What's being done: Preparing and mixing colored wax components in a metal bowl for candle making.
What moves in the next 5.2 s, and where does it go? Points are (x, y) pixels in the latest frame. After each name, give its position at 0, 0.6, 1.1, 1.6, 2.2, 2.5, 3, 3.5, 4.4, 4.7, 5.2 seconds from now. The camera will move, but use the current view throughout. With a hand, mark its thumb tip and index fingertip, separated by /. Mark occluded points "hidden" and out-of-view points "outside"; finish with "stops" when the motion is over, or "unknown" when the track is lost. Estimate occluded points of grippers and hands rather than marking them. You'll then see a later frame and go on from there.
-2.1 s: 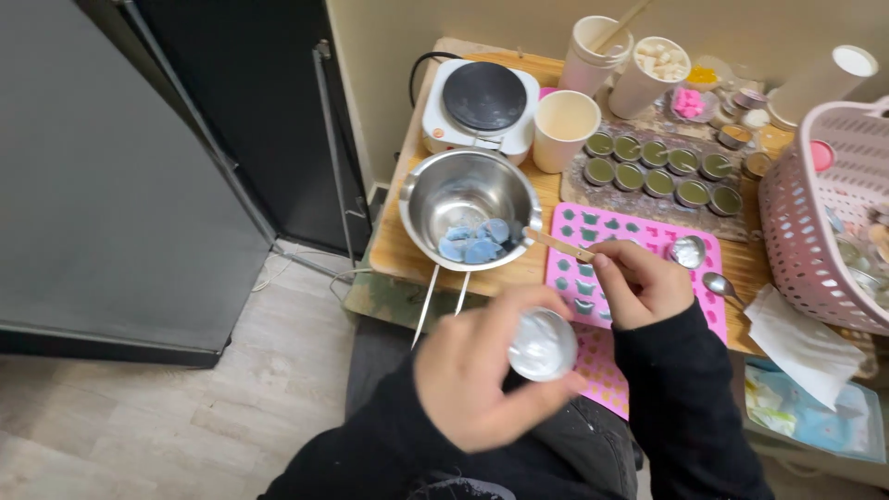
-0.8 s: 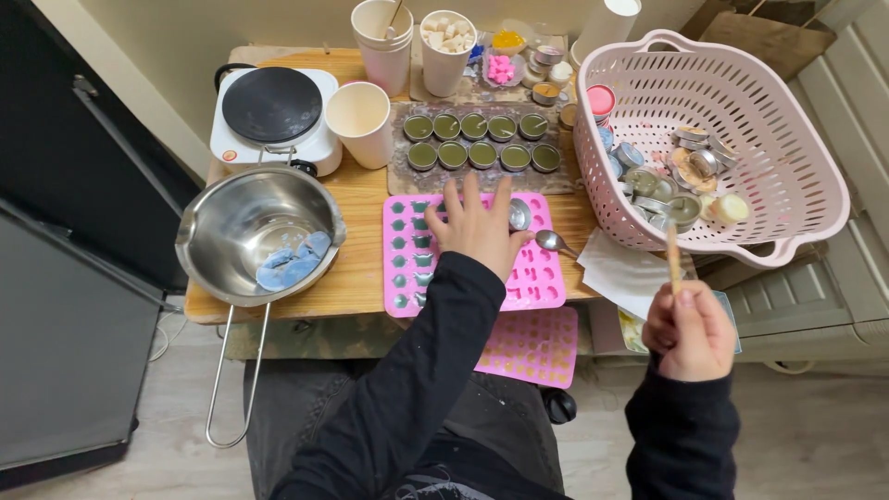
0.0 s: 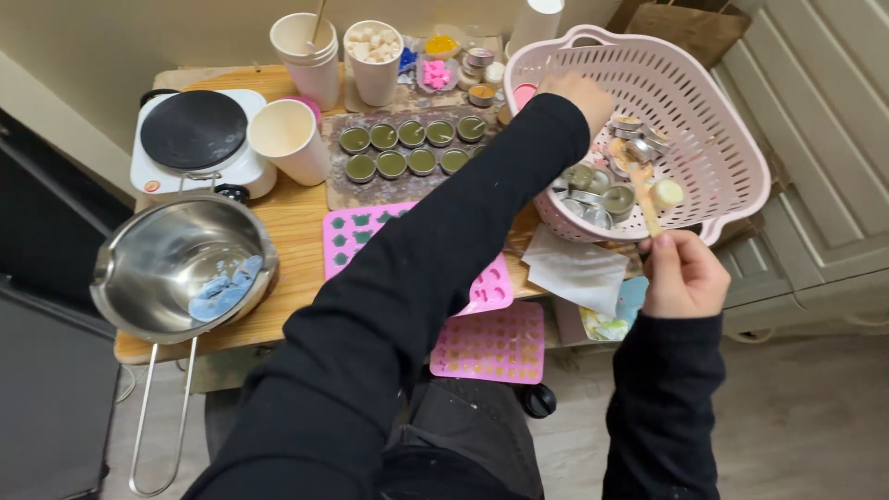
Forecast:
wooden craft stick: (646, 204) (647, 196) (582, 160) (369, 186) (215, 272) (213, 286) (233, 289) (226, 287) (207, 282) stops
aluminum tealight tin with blue wax remains: hidden hidden (518, 172) (298, 257) (132, 277) (159, 273) (210, 266) (218, 263) (203, 259) stops
left hand: (587, 114)/(593, 110) (584, 119)/(588, 120) (536, 182)/(510, 134) (326, 284)/(296, 221) (172, 294)/(153, 254) (189, 282)/(179, 249) (230, 276)/(219, 260) (237, 275)/(231, 258) (233, 274)/(218, 253) stops
right hand: (668, 238)/(652, 248) (667, 217)/(656, 220) (602, 202)/(587, 211) (403, 219)/(390, 235) (265, 285)/(255, 261) (253, 300)/(245, 275) (271, 307)/(260, 288) (256, 303)/(247, 288) (229, 299)/(221, 281) (220, 302)/(209, 285) (226, 302)/(213, 279)

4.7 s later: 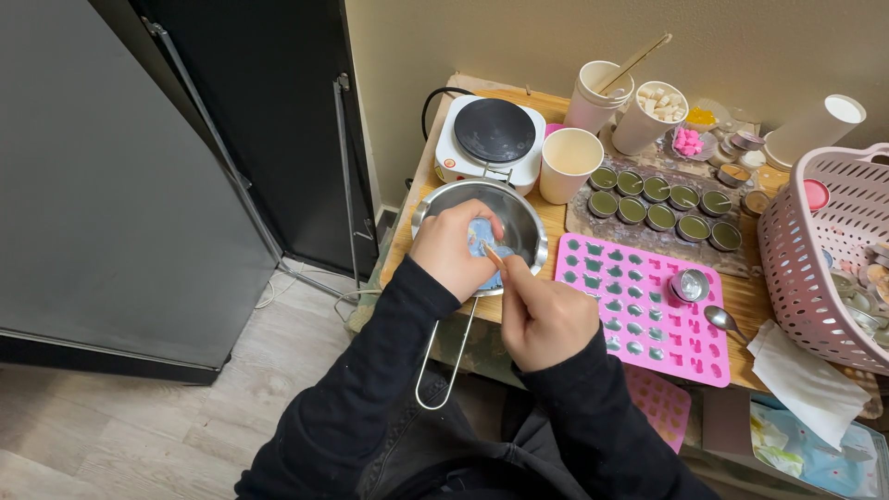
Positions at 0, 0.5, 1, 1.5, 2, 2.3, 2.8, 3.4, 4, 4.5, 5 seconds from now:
wooden craft stick: (495, 257) (493, 257) (495, 247) (491, 245) (492, 243) (496, 239) (507, 235) (505, 230) (500, 227) (500, 216) (499, 215)
aluminum tealight tin with blue wax remains: (481, 236) (479, 236) (484, 236) (484, 237) (487, 248) (480, 241) (469, 227) (474, 232) (471, 227) (476, 215) (477, 213)
left hand: (495, 255)/(493, 236) (493, 257)/(490, 235) (499, 256)/(497, 235) (498, 253)/(494, 235) (485, 251)/(473, 236) (468, 239)/(459, 228) (490, 246)/(485, 215) (482, 255)/(490, 231) (482, 260)/(486, 234) (489, 244)/(492, 221) (493, 243)/(494, 220)
right hand: (504, 277)/(505, 260) (502, 279)/(505, 257) (504, 266)/(506, 249) (501, 263)/(501, 246) (502, 259)/(502, 242) (510, 258)/(509, 255) (530, 250)/(527, 253) (528, 239)/(522, 244) (522, 236)/(512, 249) (522, 228)/(510, 240) (519, 223)/(507, 235)

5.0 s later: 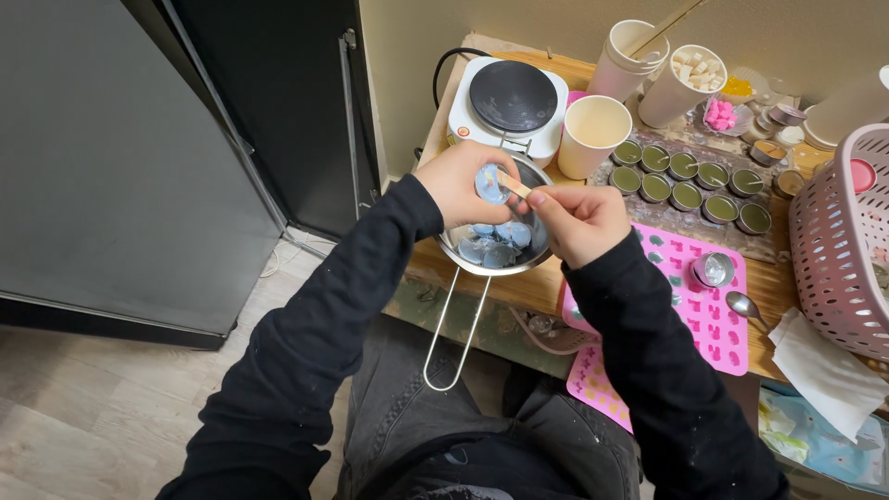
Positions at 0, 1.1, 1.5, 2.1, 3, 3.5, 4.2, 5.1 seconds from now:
wooden craft stick: (515, 186) (528, 191) (531, 208) (507, 192) (520, 211) (519, 223) (519, 220) (520, 201)
aluminum tealight tin with blue wax remains: (492, 183) (493, 188) (481, 184) (496, 200) (500, 207) stops
left hand: (507, 217)/(509, 192) (497, 221)/(504, 197) (483, 210)/(489, 190) (519, 237)/(513, 208) (515, 226)/(515, 199) stops
right hand: (536, 196)/(522, 209) (546, 193)/(534, 209) (556, 221)/(553, 225) (539, 222)/(528, 194) (556, 237)/(545, 217) (561, 243)/(547, 224) (569, 241)/(549, 221) (562, 227)/(549, 209)

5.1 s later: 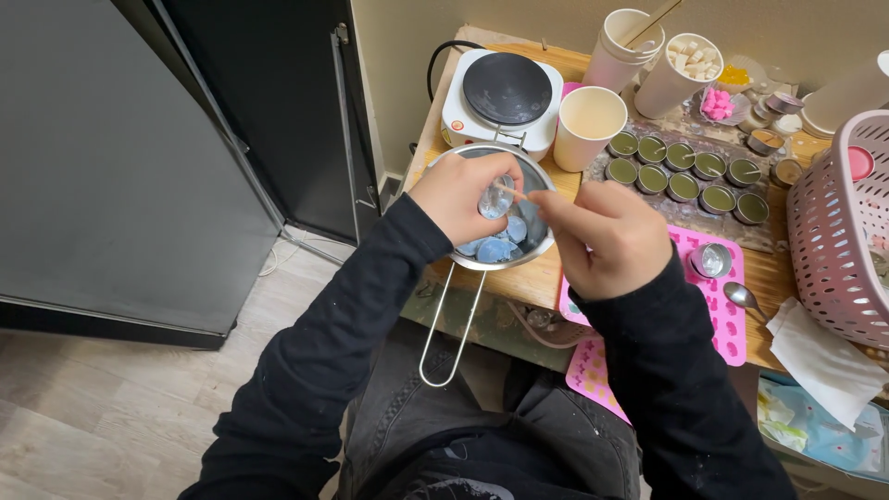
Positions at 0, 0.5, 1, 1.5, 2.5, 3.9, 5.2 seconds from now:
wooden craft stick: (511, 192) (512, 208) (519, 195) (518, 198) (518, 204) (512, 200) (473, 207)
aluminum tealight tin with blue wax remains: (495, 196) (493, 196) (496, 195) (498, 193) (508, 195) hidden (412, 226)
left hand: (506, 218)/(512, 189) (506, 218)/(510, 191) (506, 213)/(513, 187) (506, 213)/(514, 185) (496, 203)/(515, 181) (495, 190)/(499, 180) (454, 237)/(430, 204)
right hand: (554, 217)/(540, 199) (554, 232)/(534, 216) (563, 215)/(547, 200) (556, 223)/(543, 207) (549, 213)/(541, 199) (547, 215)/(522, 200) (506, 228)/(488, 208)

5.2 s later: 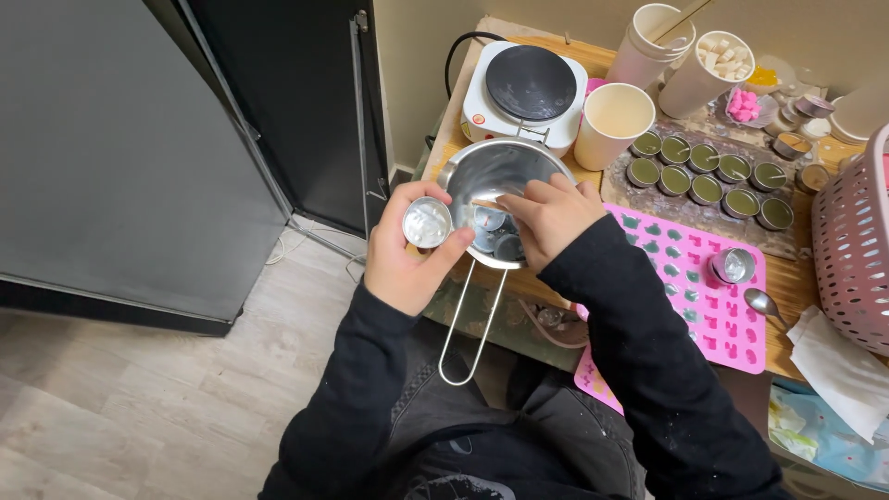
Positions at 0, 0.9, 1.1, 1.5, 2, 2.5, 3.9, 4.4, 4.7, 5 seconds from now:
wooden craft stick: (488, 204) (510, 215) (541, 201) (616, 231) (806, 307) (816, 348) (866, 396) (870, 396) (863, 395) outside
aluminum tealight tin with blue wax remains: (426, 222) (423, 240) (446, 234) (581, 203) (747, 235) (742, 268) hidden hidden hidden hidden
aluminum tealight tin with blue wax: hidden hidden hidden hidden hidden (869, 245) hidden hidden hidden outside
left hand: (469, 234)/(446, 200) (466, 250)/(446, 217) (489, 250)/(466, 211) (606, 248)/(589, 179) (708, 263)/(740, 220) (708, 293)/(738, 249) (851, 176)/(848, 159) (867, 179)/(865, 172) (839, 219)/(865, 196) (886, 252)/(886, 220)
right hand: (520, 226)/(502, 205) (562, 244)/(533, 220) (582, 232)/(556, 207) (649, 263)/(633, 237) (819, 353)/(812, 321) (834, 392)/(824, 361) (876, 440)/(863, 403) (882, 441)/(869, 405) (873, 439)/(863, 403) outside

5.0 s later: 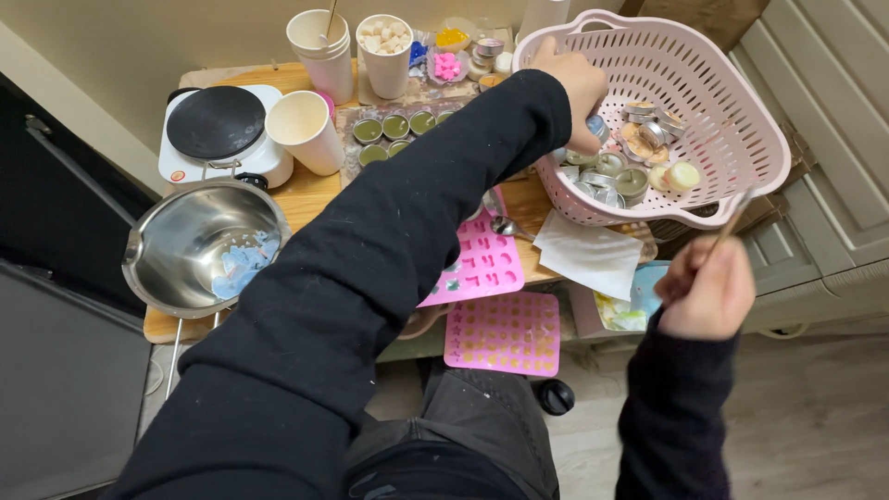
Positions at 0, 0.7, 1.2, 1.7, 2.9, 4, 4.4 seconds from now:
wooden craft stick: (731, 222) (736, 82) (432, 179) (250, 262) (232, 292) (212, 285) (214, 286)
aluminum tealight tin with blue wax: (594, 129) (600, 90) (349, 142) (187, 252) (226, 273) (200, 268) (208, 269)
left hand: (585, 147)/(577, 120) (601, 108)/(587, 79) (358, 180)/(372, 123) (220, 288)/(218, 232) (255, 278)/(246, 263) (241, 268)/(219, 257) (245, 272)/(224, 259)
right hand: (728, 247)/(697, 265) (675, 119)/(696, 129) (466, 202)/(464, 236) (282, 273)/(280, 270) (256, 302)/(257, 293) (239, 296)/(232, 283) (236, 297)/(230, 284)

